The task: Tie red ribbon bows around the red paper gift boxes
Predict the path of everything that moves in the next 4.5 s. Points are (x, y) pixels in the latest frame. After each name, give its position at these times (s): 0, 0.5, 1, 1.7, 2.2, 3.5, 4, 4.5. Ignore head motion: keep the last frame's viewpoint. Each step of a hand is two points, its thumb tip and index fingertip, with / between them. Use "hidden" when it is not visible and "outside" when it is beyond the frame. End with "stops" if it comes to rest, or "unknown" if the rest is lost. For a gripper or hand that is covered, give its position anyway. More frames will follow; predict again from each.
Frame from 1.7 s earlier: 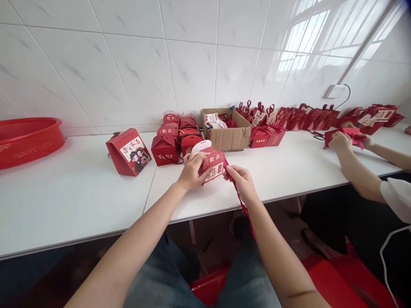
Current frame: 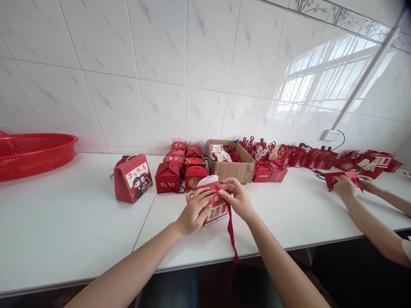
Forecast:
red paper gift box with rounded flaps: (213, 203) (214, 205) (214, 204) (215, 212) (217, 218) (217, 216) (215, 212) (200, 197)
red satin ribbon: (231, 229) (221, 204) (227, 204) (234, 203) (232, 206) (187, 164) (186, 175) (180, 175)
left hand: (210, 205)/(219, 196) (209, 206)/(218, 195) (207, 193)/(211, 194) (205, 188)/(203, 195) (205, 184)/(200, 199) (159, 119)/(165, 134) unknown
right hand: (220, 191)/(223, 185) (234, 168)/(230, 168) unknown

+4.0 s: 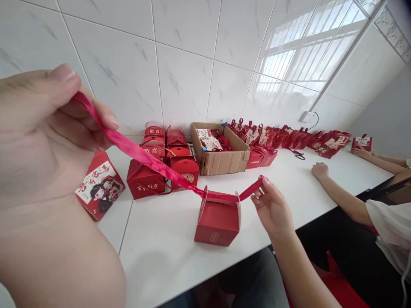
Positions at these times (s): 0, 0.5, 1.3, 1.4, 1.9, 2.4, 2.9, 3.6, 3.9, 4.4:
red paper gift box with rounded flaps: (218, 220) (204, 218) (207, 203) (209, 203) (203, 209) (208, 210) stops
red satin ribbon: (173, 176) (174, 198) (206, 186) (208, 186) (209, 186) (211, 188) (210, 189) stops
right hand: (261, 181)/(261, 182) (228, 149)/(227, 149) (247, 127)/(249, 137) (250, 123)/(251, 135) (242, 122)/(239, 120) (234, 121)/(237, 127) (229, 124)/(238, 133) (231, 131)/(238, 117) (231, 130)/(233, 122) (231, 128)/(236, 109)

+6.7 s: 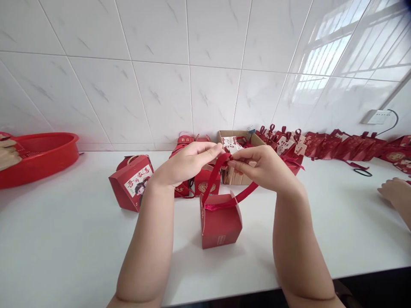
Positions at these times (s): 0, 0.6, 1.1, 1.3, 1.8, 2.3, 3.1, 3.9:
red paper gift box with rounded flaps: (221, 222) (218, 226) (222, 237) (222, 236) (220, 223) (220, 223) (223, 228) (224, 236)
red satin ribbon: (219, 171) (220, 171) (219, 173) (222, 179) (220, 201) (220, 198) (220, 202) (223, 209)
right hand: (230, 164)/(230, 172) (228, 155)/(221, 157) (242, 154)/(239, 158) (262, 161)/(260, 165) (276, 200)/(276, 201) (262, 205)/(262, 206) (233, 194)/(229, 188) (228, 222)/(229, 195)

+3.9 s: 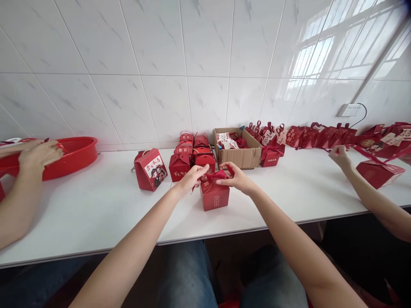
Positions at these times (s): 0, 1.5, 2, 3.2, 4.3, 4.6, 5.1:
left hand: (210, 167)/(207, 173) (178, 178)/(172, 172) (202, 180)/(201, 175) (215, 186)/(209, 182) (221, 167)/(220, 171) (219, 167)/(219, 169) (210, 182)/(199, 189)
right hand: (217, 183)/(219, 169) (244, 176)/(246, 174) (223, 170)/(220, 169) (218, 178)/(220, 181) (223, 171)/(223, 170) (220, 174)/(222, 175) (217, 177)/(217, 180)

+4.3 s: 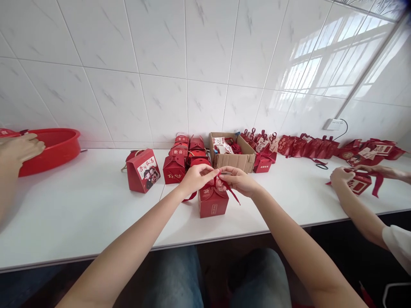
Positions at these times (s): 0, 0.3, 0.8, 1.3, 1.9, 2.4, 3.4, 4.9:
left hand: (218, 171)/(216, 176) (216, 171)/(215, 174) (206, 186)/(194, 192) (220, 175)/(213, 175) (209, 181)/(207, 181) (212, 178)/(209, 180) (214, 183)/(215, 180) (214, 185)/(217, 185)
right hand: (220, 176)/(219, 175) (216, 178)/(218, 180) (213, 182)/(213, 184) (212, 186)/(216, 189) (210, 183)/(214, 182) (211, 184)/(215, 180) (217, 181)/(216, 186) (228, 187)/(221, 183)

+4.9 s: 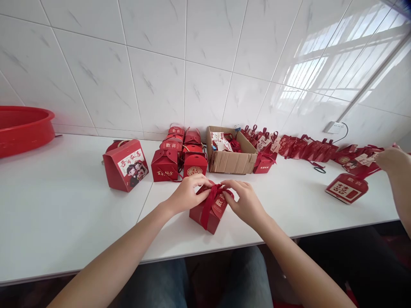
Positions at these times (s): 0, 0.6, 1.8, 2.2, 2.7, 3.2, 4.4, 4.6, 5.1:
red paper gift box with rounded flaps: (209, 210) (209, 210) (204, 203) stops
red satin ribbon: (214, 191) (215, 190) (205, 188) (206, 189) (205, 189) (206, 188) stops
left hand: (211, 190)/(215, 190) (210, 189)/(213, 190) (199, 181)/(200, 182) (200, 183)/(204, 184) (202, 181)/(204, 178) (195, 185)/(204, 181) (199, 172)/(205, 177) (200, 173)/(205, 178) (202, 175)/(207, 178)
right hand: (227, 192)/(219, 187) (223, 188)/(220, 182) (223, 189)/(208, 189) (218, 186)/(209, 185) (220, 184)/(209, 187) (219, 184)/(208, 185) (216, 182)/(213, 175) stops

